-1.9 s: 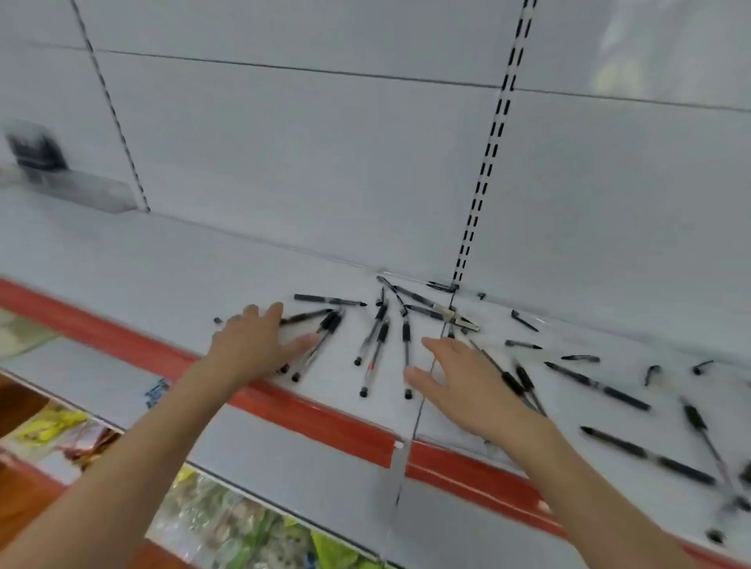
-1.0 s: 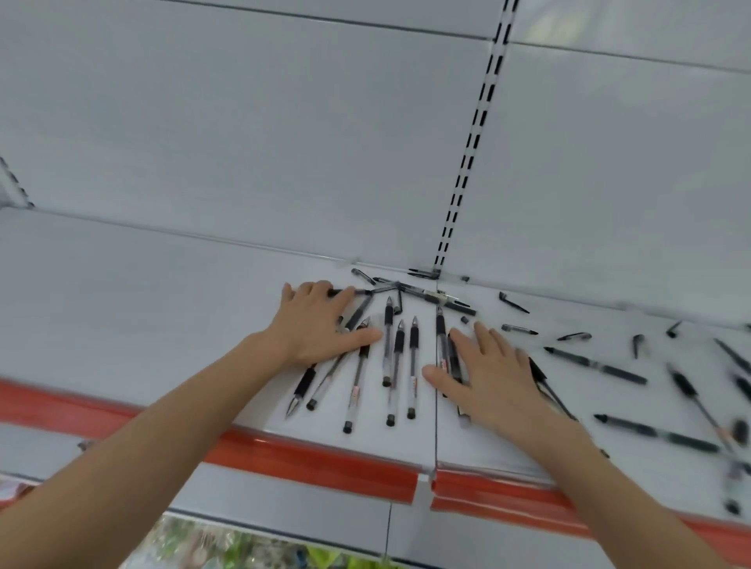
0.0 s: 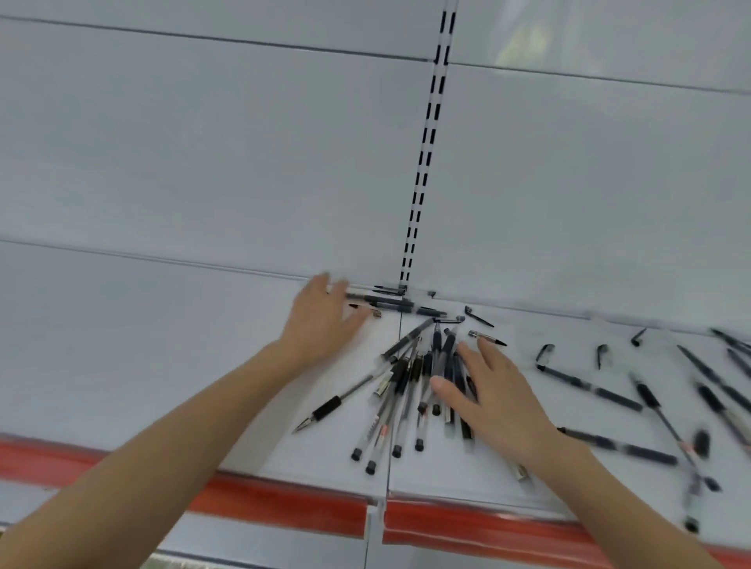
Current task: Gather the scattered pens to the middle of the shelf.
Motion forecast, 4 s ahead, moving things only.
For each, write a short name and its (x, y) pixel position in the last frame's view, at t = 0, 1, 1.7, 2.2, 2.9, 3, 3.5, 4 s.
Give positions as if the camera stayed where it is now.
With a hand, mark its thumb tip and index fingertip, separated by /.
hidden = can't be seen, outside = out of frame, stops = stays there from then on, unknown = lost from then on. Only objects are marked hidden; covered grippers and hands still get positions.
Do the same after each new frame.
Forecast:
pile of black pens: (420, 375) (439, 374) (485, 380) (492, 382) (529, 379) (529, 379) (537, 379) (599, 392)
dark grey pen: (618, 447) (618, 447) (641, 432) (611, 428) (618, 434) (619, 435) (624, 439) (635, 472)
clear pen with black grip and silver tip: (340, 400) (349, 416) (422, 403) (420, 448) (464, 409) (464, 409) (450, 409) (506, 442)
left hand: (367, 305)/(345, 280) (421, 366)/(412, 304) (460, 363)/(427, 303) (491, 423)/(467, 344) (467, 310)/(429, 298) (475, 313)/(439, 299) (524, 367)/(471, 318) (610, 388)/(552, 323)
right hand: (432, 377)/(453, 334) (500, 385)/(514, 338) (510, 395)/(534, 352) (525, 391)/(550, 356) (545, 381)/(547, 340) (548, 378)/(544, 338) (612, 383)/(596, 340) (643, 376)/(634, 336)

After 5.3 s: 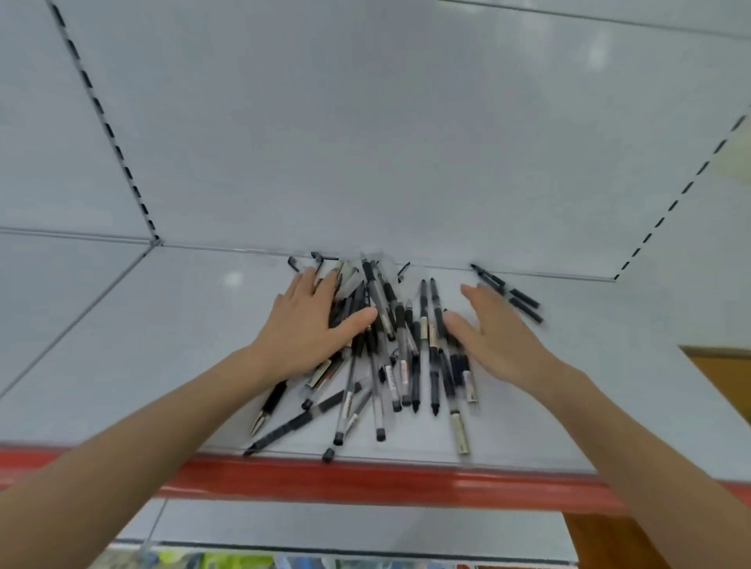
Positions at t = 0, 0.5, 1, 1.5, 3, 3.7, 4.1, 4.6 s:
pile of black pens: (390, 340) (396, 338) (383, 339) (385, 342) (389, 304) (399, 315) stops
dark grey pen: (303, 419) (325, 413) (315, 417) (315, 417) (370, 378) (387, 401) (398, 402) (399, 406)
clear pen with black grip and silver tip: (273, 399) (280, 391) (297, 383) (292, 384) hidden hidden hidden (352, 329)
left hand: (376, 310)/(337, 268) (375, 311)/(342, 277) (317, 257)/(300, 263) (368, 260)/(355, 259) (384, 415)/(394, 312) (403, 357)/(381, 288) (423, 340)/(390, 280) (365, 271)/(349, 247)
right hand: (446, 311)/(454, 296) (437, 307)/(447, 322) (427, 303)/(442, 284) (416, 294)/(429, 277) (394, 370)/(394, 298) (430, 305)/(438, 301) (410, 286)/(413, 269) (416, 268)/(430, 262)

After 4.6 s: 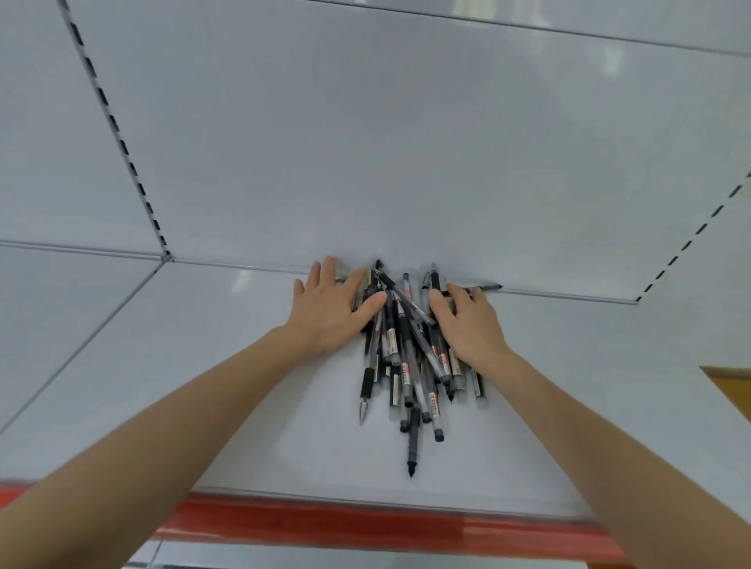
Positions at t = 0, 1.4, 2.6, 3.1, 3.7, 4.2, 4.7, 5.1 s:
pile of black pens: (408, 340) (404, 337) (407, 335) (409, 334) (410, 332) (398, 338) (402, 343) (389, 340)
left hand: (381, 293)/(363, 266) (418, 400)/(375, 298) (377, 329)/(361, 287) (348, 353)/(343, 328) (361, 351)/(352, 320) (361, 348)/(350, 316) (358, 349)/(349, 313) (349, 342)/(341, 308)
right hand: (433, 290)/(446, 282) (406, 376)/(440, 301) (443, 340)/(440, 324) (383, 431)/(429, 435) (499, 330)/(509, 324) (415, 335)/(446, 304) (423, 335)/(448, 308) (435, 330)/(447, 299)

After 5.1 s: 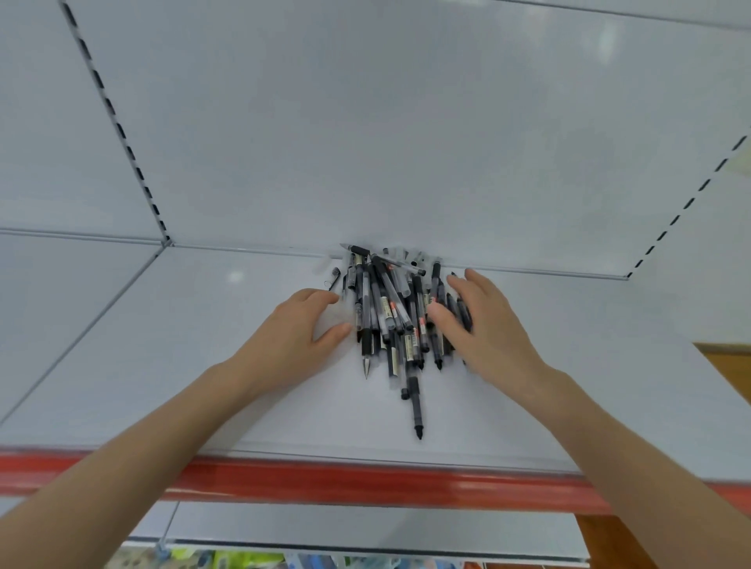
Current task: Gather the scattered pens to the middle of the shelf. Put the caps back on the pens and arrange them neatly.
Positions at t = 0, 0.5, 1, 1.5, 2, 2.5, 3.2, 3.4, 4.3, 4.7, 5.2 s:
dark grey pen: (415, 397) (412, 400) (412, 420) (389, 382) (381, 263) (383, 268) (346, 282) (355, 286) (281, 332) (235, 344) (242, 349)
translucent pen cap: hidden (322, 263) (311, 278) (305, 269) (334, 262) (345, 258) (339, 252) (341, 253) (304, 275) hidden hidden
left hand: (349, 317)/(340, 285) (320, 260)/(315, 252) (303, 276)/(307, 276) (308, 276)/(320, 254) (349, 257)/(338, 236) (349, 267)/(368, 234) (326, 221)/(334, 242) (329, 221)/(333, 232) (310, 260)/(310, 255) (272, 282)/(272, 277) (335, 265)/(325, 265)
right hand: (431, 303)/(443, 275) (421, 393)/(410, 389) (424, 429)/(410, 417) (387, 382)/(385, 381) (405, 291)/(400, 299) (406, 295)/(400, 304) (384, 320)/(381, 338) (382, 310)/(384, 338) (387, 307)/(406, 331) (379, 352)/(409, 379) (406, 361)/(415, 389)

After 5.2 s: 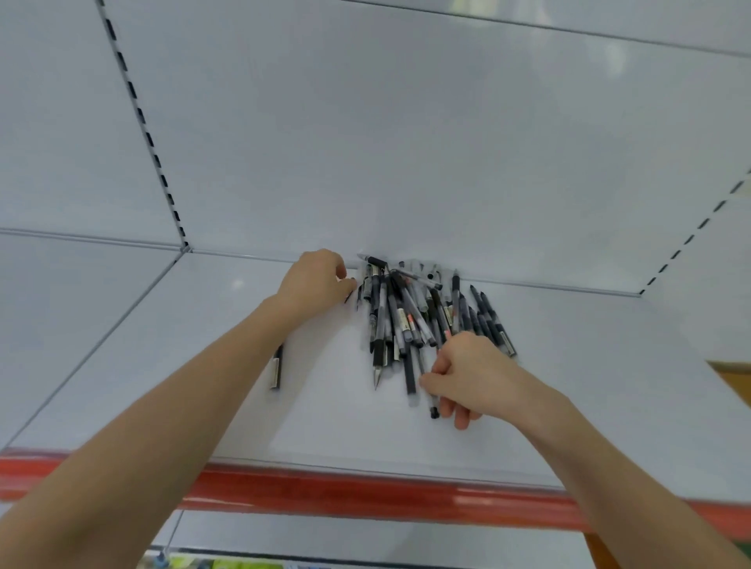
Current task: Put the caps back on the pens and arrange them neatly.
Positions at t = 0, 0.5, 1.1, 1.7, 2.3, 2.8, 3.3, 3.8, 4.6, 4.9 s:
clear pen with black grip: (426, 378) (456, 381) (434, 316) (427, 322) (253, 351) (231, 375) (255, 323) stops
clear cap with black clip: (351, 290) (345, 283) (387, 258) (388, 269) (269, 293) (268, 298) stops
clear pen with black grip and orange label: (397, 270) (397, 270) hidden hidden (395, 272) (403, 263) (458, 299) (438, 289) (419, 304) (403, 308)
clear cap with black clip: (359, 296) (359, 296) (359, 296) (359, 296) (359, 296) (359, 296) (361, 294) (377, 256) (373, 257) (371, 266)
left hand: (353, 275)/(343, 274) (344, 280)/(350, 274) (378, 246)/(381, 239) (387, 261)/(384, 251) (281, 267)/(285, 260) (285, 278)/(286, 274) (367, 282)/(357, 289) (359, 260)/(371, 251) (370, 255)/(376, 237) (374, 265)/(373, 249)
right hand: (424, 374)/(434, 402) (461, 394)/(461, 409) (463, 365)/(446, 381) (440, 345)/(430, 372) (413, 258)/(412, 271) (421, 269)/(419, 270) (451, 326)/(450, 296) (445, 308)/(449, 335) (430, 324)/(431, 348) (409, 328)/(411, 354)

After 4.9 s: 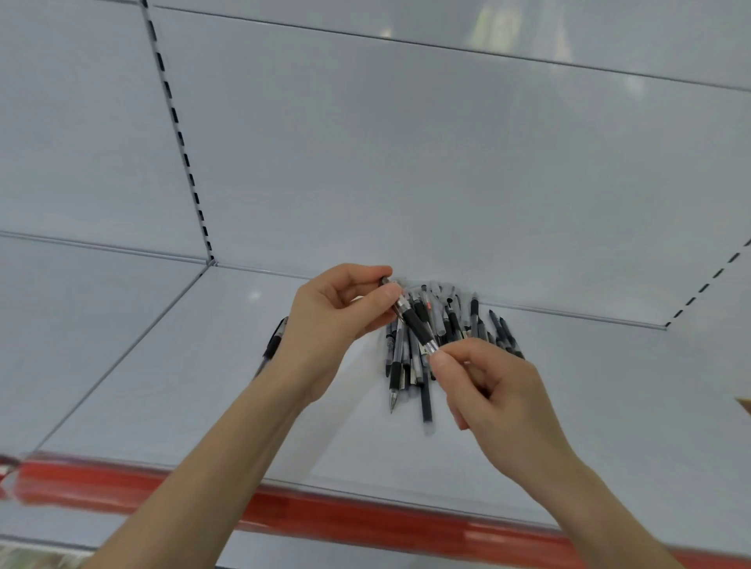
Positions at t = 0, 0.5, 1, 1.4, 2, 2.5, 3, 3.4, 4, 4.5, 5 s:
clear pen with black grip and orange label: (425, 336) (342, 353) (243, 401) hidden hidden hidden (264, 371) stops
clear cap with black clip: (393, 291) (336, 289) hidden hidden hidden hidden (281, 326) stops
clear pen with black grip and silver tip: (397, 363) (397, 363) (391, 358) (451, 316) (493, 318) (457, 343) (459, 355) (446, 378) (243, 388) (262, 346) (262, 346)
clear cap with black clip: hidden hidden hidden (375, 311) (383, 288) (394, 252) (421, 275) (402, 287) (316, 313) (272, 326) (272, 326)
left hand: (396, 290)/(396, 274) (335, 271)/(343, 264) (312, 309)/(307, 305) (351, 290)/(354, 290) (379, 281)/(375, 288) (392, 242)/(399, 221) (416, 264)/(418, 256) (402, 278)/(405, 271) (292, 302)/(293, 291) (373, 308)/(367, 315) (373, 300)/(369, 297)
right hand: (429, 354)/(430, 381) (422, 317)/(423, 346) (388, 347)/(422, 351) (443, 311)/(444, 304) (479, 324)/(481, 333) (436, 334)/(424, 333) (436, 327)/(432, 351) (416, 326)/(416, 362) (422, 329)/(441, 345) (433, 342)/(447, 351) (446, 328)/(444, 335)

